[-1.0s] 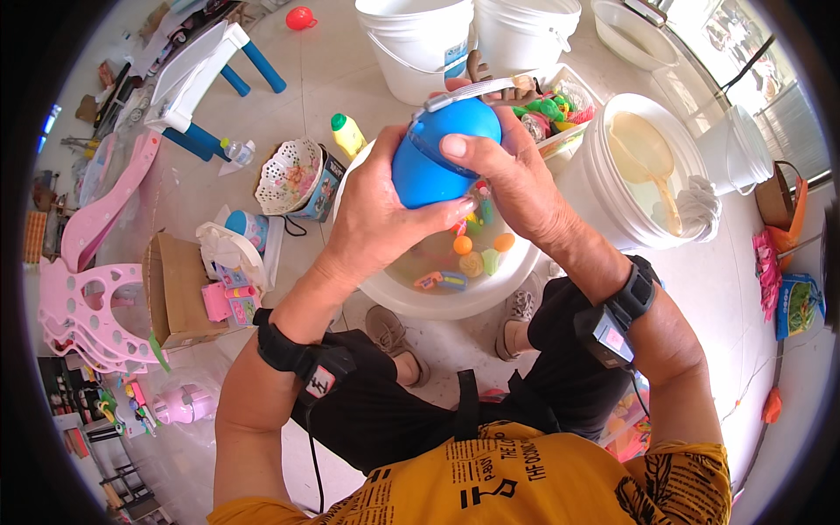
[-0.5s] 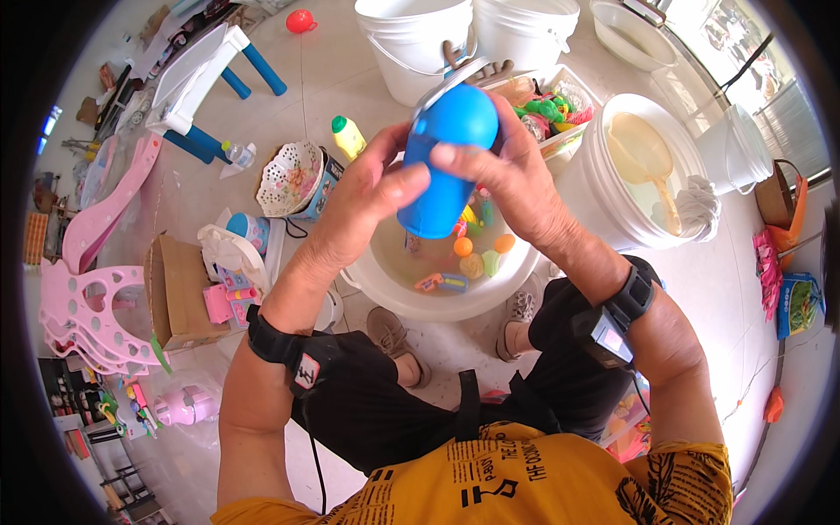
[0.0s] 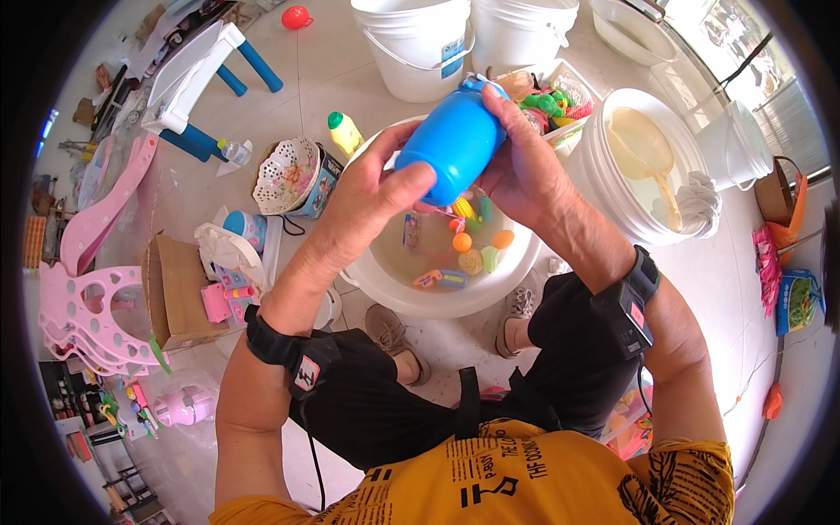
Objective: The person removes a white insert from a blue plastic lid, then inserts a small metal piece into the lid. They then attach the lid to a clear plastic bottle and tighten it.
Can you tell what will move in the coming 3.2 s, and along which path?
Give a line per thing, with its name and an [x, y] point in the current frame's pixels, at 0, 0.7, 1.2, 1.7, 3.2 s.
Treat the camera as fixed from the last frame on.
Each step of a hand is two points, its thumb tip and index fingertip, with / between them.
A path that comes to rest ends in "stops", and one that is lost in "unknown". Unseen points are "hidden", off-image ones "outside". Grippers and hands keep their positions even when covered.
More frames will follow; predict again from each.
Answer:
blue bottle with clear rim: [444, 154] [444, 176] [462, 185] [432, 237] [489, 215]
blue lid with antlers and strap: [480, 98] [491, 111] [481, 116] [478, 136] [523, 104]
left hand: [432, 162]/[428, 128] [467, 214]/[441, 163] [498, 209]/[470, 147] [420, 224]/[487, 199] [502, 261]/[528, 142]
right hand: [487, 88]/[461, 111] [466, 118]/[458, 106] [446, 142]/[465, 115] [494, 166]/[441, 94] [535, 71]/[506, 88]

